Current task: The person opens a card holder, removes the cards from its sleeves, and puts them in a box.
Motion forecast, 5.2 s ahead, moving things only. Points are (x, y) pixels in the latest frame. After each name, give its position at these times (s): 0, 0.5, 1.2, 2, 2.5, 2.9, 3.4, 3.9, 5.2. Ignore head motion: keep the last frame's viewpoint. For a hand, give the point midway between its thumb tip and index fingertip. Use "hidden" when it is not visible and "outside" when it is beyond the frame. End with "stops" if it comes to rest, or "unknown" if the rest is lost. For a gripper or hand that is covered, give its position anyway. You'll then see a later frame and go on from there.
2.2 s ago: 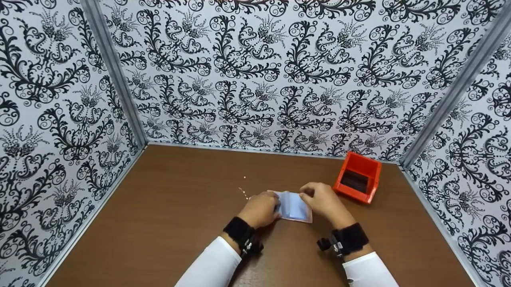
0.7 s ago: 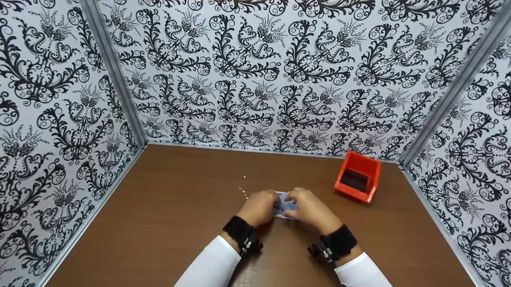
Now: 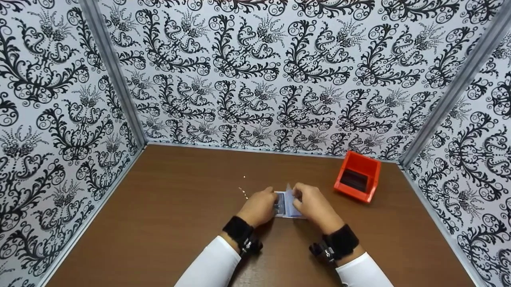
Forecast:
black VIP card: (280, 204) (280, 204) (280, 204) (280, 204) (279, 203) (281, 202) (283, 202) (284, 202) (297, 198)
right hand: (296, 201) (306, 207) (308, 211) (292, 205) (292, 206) (293, 204) (293, 201) (292, 202) (305, 197)

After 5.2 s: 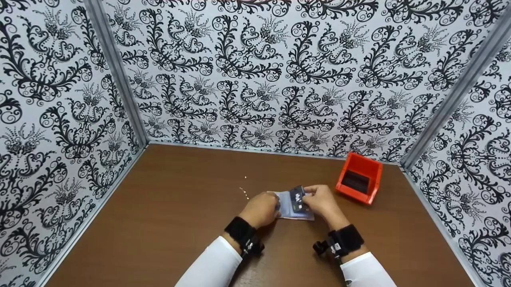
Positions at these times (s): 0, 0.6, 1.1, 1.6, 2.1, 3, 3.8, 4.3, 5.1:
black VIP card: (298, 199) (322, 183) (347, 176) (355, 179) (351, 185) hidden hidden hidden hidden
right hand: (306, 198) (331, 186) (356, 178) (366, 184) (360, 189) (353, 193) (335, 182) (305, 194) (293, 208)

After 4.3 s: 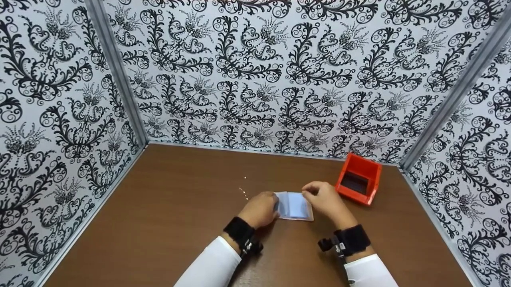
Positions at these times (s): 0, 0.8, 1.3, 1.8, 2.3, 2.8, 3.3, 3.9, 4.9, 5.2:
left hand: (277, 214) (274, 211) (274, 210) (276, 211) (274, 204) (273, 209) (274, 210) (272, 213) (280, 210) (279, 212)
right hand: (304, 194) (292, 208) (292, 207) (285, 212) (287, 208) (294, 200) (306, 211) (301, 208) (292, 202) (292, 203)

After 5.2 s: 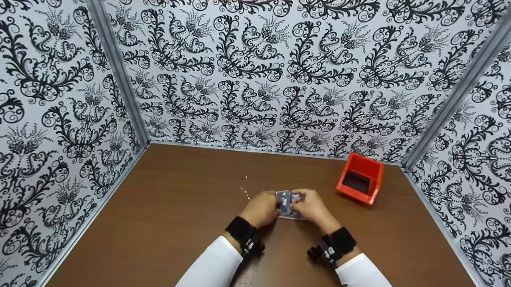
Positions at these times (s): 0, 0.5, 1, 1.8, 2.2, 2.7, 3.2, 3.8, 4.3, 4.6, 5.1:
black VIP card: (285, 202) (286, 202) (287, 201) (290, 200) (300, 195) (317, 182) (342, 173) (356, 178) (353, 182) (351, 185) (349, 186)
right hand: (293, 202) (292, 202) (291, 202) (296, 202) (306, 196) (324, 186) (351, 177) (366, 183) (363, 186) (361, 189) (357, 192)

